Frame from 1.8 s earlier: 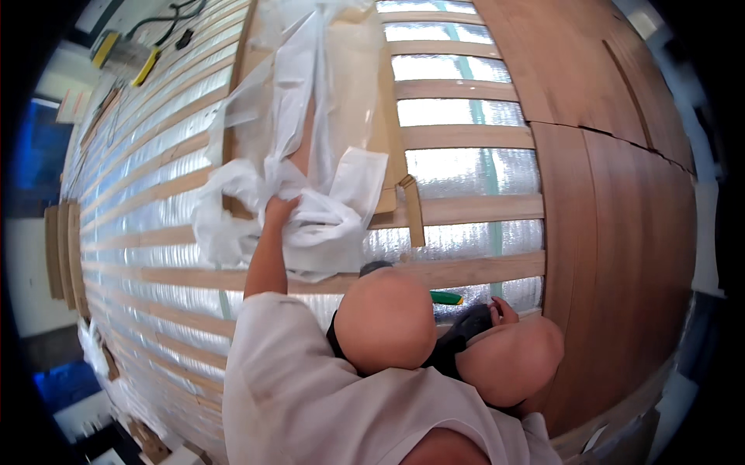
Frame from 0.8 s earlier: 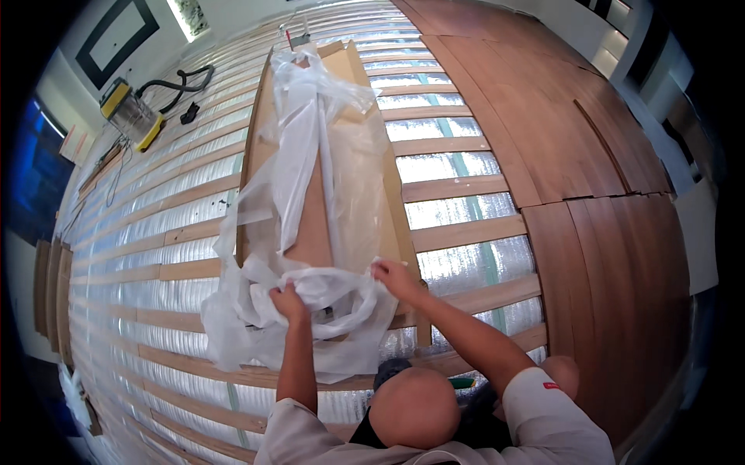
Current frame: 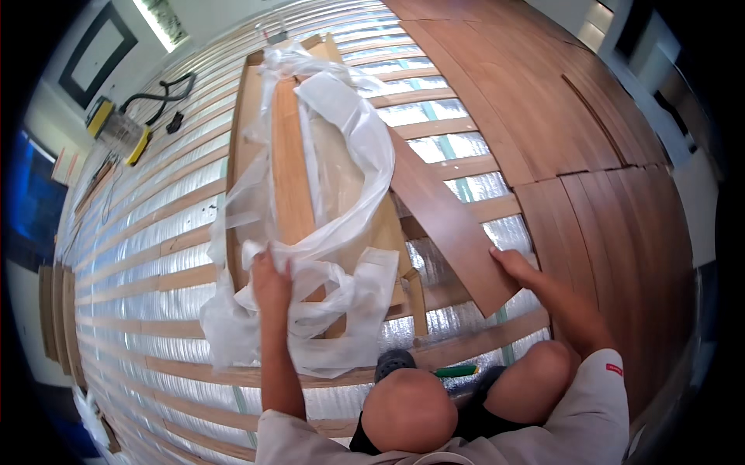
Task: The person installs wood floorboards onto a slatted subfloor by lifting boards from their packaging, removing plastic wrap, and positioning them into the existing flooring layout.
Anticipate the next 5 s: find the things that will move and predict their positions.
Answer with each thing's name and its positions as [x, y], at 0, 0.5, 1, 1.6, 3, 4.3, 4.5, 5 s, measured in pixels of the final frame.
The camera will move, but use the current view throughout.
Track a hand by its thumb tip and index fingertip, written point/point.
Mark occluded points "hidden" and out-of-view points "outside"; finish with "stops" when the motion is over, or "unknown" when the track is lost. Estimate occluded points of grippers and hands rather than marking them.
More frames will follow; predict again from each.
reddish-brown wooden floorboard: [426, 200] [482, 271] [420, 259] [492, 272] [552, 349] [528, 279] stops
white translucent plastic wrap: [309, 262] [372, 243] [288, 282] hidden [292, 243] [311, 260] [298, 272] [310, 298]
left hand: [290, 267]/[271, 250] [416, 276]/[435, 250] [243, 272]/[243, 271] unknown
right hand: [492, 249]/[488, 263] [539, 351]/[537, 361] [538, 409]/[534, 415] [439, 315]/[460, 278] [518, 421]/[538, 401] [475, 369]/[473, 355] [447, 372]/[440, 363] [512, 371]/[516, 364]

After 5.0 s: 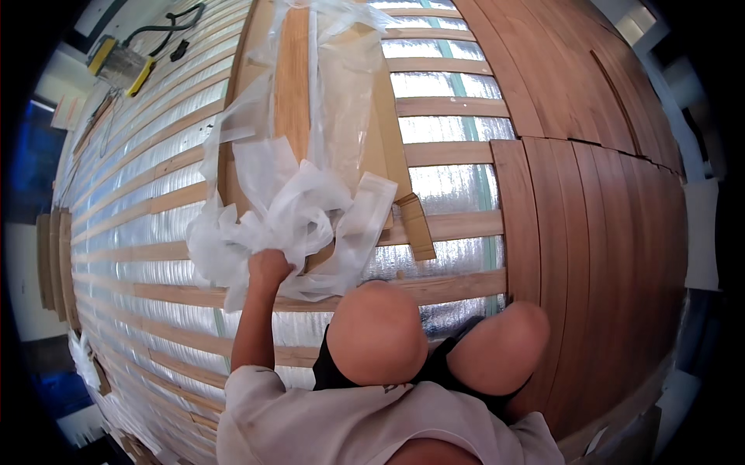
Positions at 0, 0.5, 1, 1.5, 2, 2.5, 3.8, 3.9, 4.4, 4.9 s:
wooden floorboard with orange underside: [292, 87] [292, 87] [292, 87] [292, 87] [292, 87] [274, 88] [344, 66] [351, 70] [344, 84] [375, 76]
white translucent plastic wrap: [291, 209] [306, 198] [304, 187] [261, 157] [261, 157] [261, 157] [282, 201] [276, 201] [291, 75] [291, 75]
left hand: [293, 265]/[282, 251] [325, 201]/[311, 179] [318, 216]/[317, 202] [341, 245]/[335, 233] [282, 177]/[281, 172] [319, 213]/[280, 205] [307, 212]/[305, 207] [273, 238]/[269, 236] [317, 104]/[351, 101] [370, 86]/[406, 83]
right hand: [491, 325]/[495, 318] [496, 381]/[501, 379] [487, 302]/[492, 302] [518, 258]/[517, 259] [515, 309]/[518, 309] [532, 265]/[530, 265] [413, 125]/[419, 145] [426, 128]/[436, 150] [433, 164]/[440, 188] [500, 190]/[506, 220]

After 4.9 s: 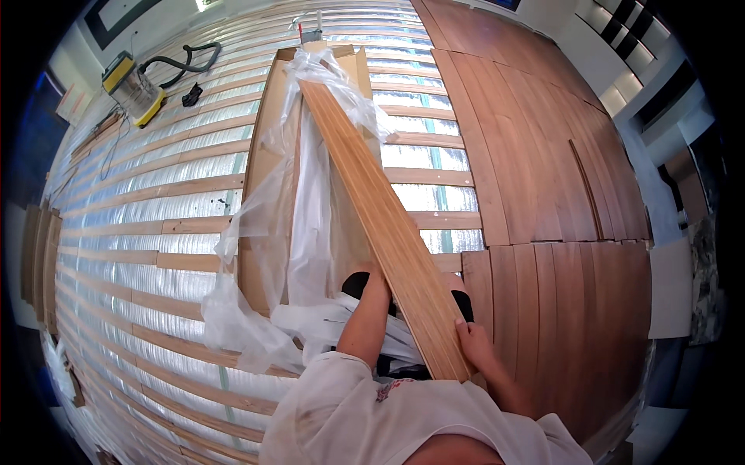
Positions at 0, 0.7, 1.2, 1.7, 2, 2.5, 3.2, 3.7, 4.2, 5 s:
wooden floorboard with orange underside: [382, 215] [415, 223] [476, 201] [477, 165] [468, 142] [448, 141] [456, 166] [457, 160] [457, 133] [454, 143]
brown wooden floorboard: [296, 174] [296, 174] [296, 174] [296, 174] [296, 174] [296, 174] [296, 174] [296, 174] [296, 174] [317, 198]
left hand: [377, 222]/[404, 219] [423, 267]/[426, 263] [458, 230]/[446, 213] [445, 168]/[441, 162] [443, 151]/[438, 145] [437, 192]/[433, 184] [439, 194]/[432, 181] [450, 201]/[441, 182] [396, 213]/[395, 207] [323, 310]/[289, 296]
right hand: [461, 317]/[464, 332] [491, 363]/[478, 376] [495, 353]/[488, 351] [488, 329]/[485, 322] [483, 294]/[476, 293] [449, 260]/[447, 259] [449, 235]/[460, 223] [457, 240]/[470, 229] [467, 244]/[470, 242] [477, 360]/[477, 357]

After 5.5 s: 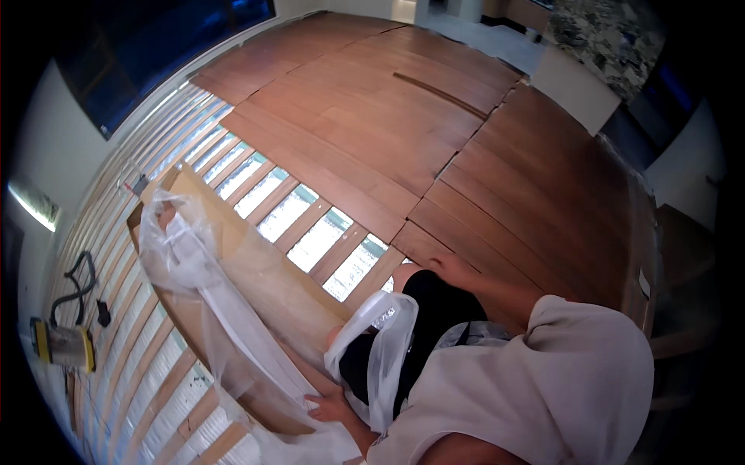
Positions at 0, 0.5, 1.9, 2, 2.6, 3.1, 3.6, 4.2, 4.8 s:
brown wooden floorboard: [250, 316] [282, 293] [373, 250] [366, 237] [287, 178] [294, 198] [311, 203] [271, 201] [271, 201]
white translucent plastic wrap: [227, 314] [252, 337] [240, 304] [240, 304] [240, 304] [240, 304] [240, 304] [328, 385] [316, 389]
left hand: [339, 386]/[303, 398] [339, 377]/[323, 370] [433, 295]/[419, 283] [420, 281]/[406, 270] [356, 254]/[343, 249] [358, 265]/[336, 261] [364, 265]/[351, 259] [380, 371]/[357, 347] [341, 411]/[314, 414]
right hand: [431, 266]/[429, 262] [320, 306]/[323, 313] [568, 288]/[572, 294] [557, 287]/[562, 295] [374, 229]/[384, 239] [370, 245]/[371, 241] [395, 281]/[391, 273] [383, 337]/[375, 329] [411, 299]/[407, 300]

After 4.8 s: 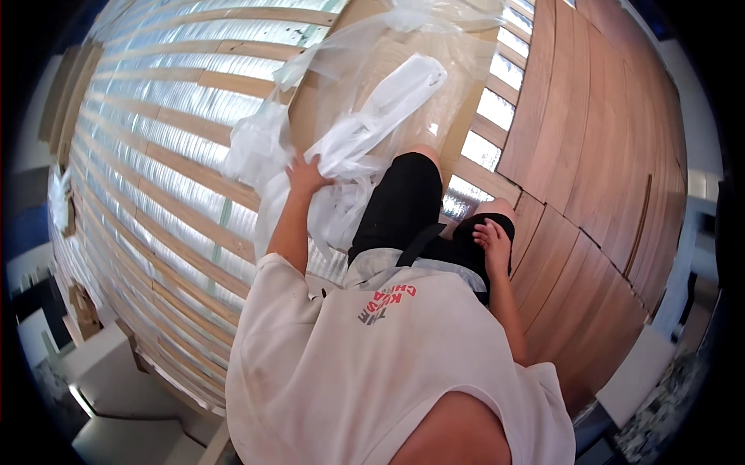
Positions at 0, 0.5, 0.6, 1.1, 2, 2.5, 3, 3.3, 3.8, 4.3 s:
white translucent plastic wrap: [338, 151] [341, 145] [361, 142] [411, 100] [410, 148] [396, 144] [400, 136] [398, 120] [419, 124] [415, 84]
left hand: [334, 183]/[318, 157] [340, 197]/[344, 197] [337, 183]/[344, 178] [388, 180]/[391, 159] [307, 202]/[299, 197] [277, 146]/[278, 130] [291, 109]/[296, 105] [324, 112]/[327, 96] [397, 99]/[400, 94] [385, 105]/[375, 96]
right hand: [490, 223]/[484, 219] [474, 222]/[470, 215] [469, 213]/[468, 205] [473, 113]/[469, 109] [514, 213]/[510, 201] [493, 190]/[484, 176] [481, 192]/[466, 175] [467, 171]/[456, 151] [421, 75]/[422, 59] [449, 36]/[452, 22]

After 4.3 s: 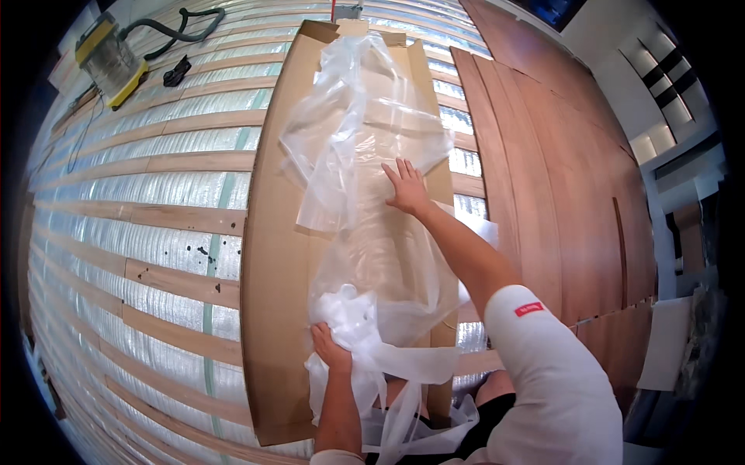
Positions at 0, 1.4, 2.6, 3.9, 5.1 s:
white translucent plastic wrap: [363, 267] [326, 449] outside hidden hidden
long cardboard box: [347, 221] [347, 221] [435, 287] hidden hidden
left hand: [344, 329]/[328, 322] outside outside unknown
right hand: [390, 199]/[388, 176] outside [639, 354]/[624, 344] unknown

